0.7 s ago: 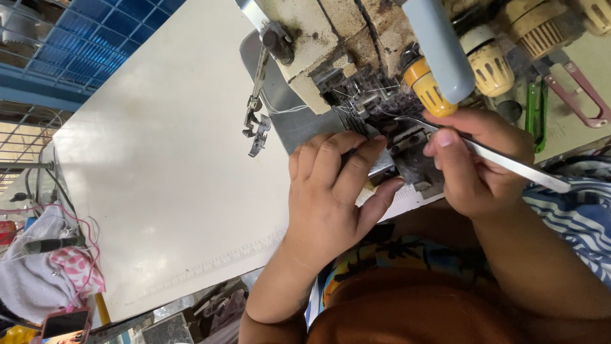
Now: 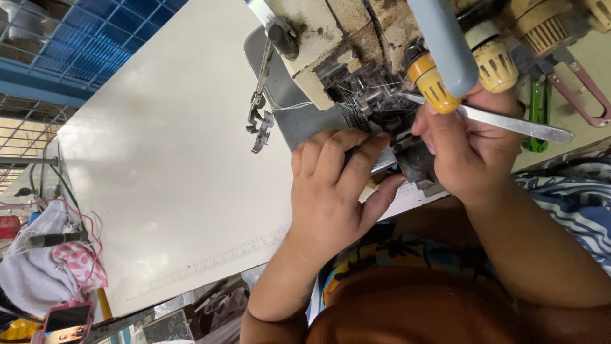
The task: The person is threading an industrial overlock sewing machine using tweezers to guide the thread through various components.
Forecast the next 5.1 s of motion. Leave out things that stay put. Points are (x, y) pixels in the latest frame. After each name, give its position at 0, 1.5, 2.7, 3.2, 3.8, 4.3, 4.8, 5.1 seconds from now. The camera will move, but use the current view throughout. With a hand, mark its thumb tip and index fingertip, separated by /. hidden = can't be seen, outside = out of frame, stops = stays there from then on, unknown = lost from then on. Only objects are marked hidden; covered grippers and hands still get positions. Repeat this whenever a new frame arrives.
metal tweezers: (487, 118) (446, 118) (467, 153) (423, 179) (422, 168) (409, 173) (458, 151) (453, 151)
white sewing thread: (390, 94) (362, 110) (352, 110) (346, 114) (345, 117) (347, 122) (351, 113) (352, 112)
left hand: (401, 174)/(383, 138) (351, 124)/(346, 113) (338, 116)/(337, 118) (331, 127)/(340, 114) (332, 128)/(341, 116) (340, 128)/(345, 117) (345, 117)/(338, 120) (343, 116)/(330, 125)
right hand: (433, 104)/(438, 94) (411, 106)/(411, 101) (449, 144)/(443, 122) (399, 171)/(404, 158) (389, 149)/(388, 141) (382, 160)/(379, 150) (427, 136)/(428, 126) (420, 133)/(413, 122)

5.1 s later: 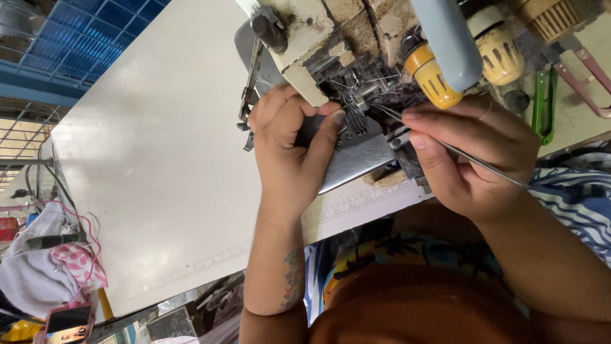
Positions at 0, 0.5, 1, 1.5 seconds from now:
metal tweezers: (452, 148) (474, 154) (484, 156) outside
white sewing thread: (346, 108) (341, 108) (292, 128) (260, 127)
left hand: (337, 113)/(323, 122) (332, 111)/(316, 123) (217, 155)/(221, 158) (151, 164)/(150, 159)
right hand: (417, 129)/(410, 119) (431, 135)/(424, 131) (435, 138)/(429, 130) (589, 203)/(583, 194)

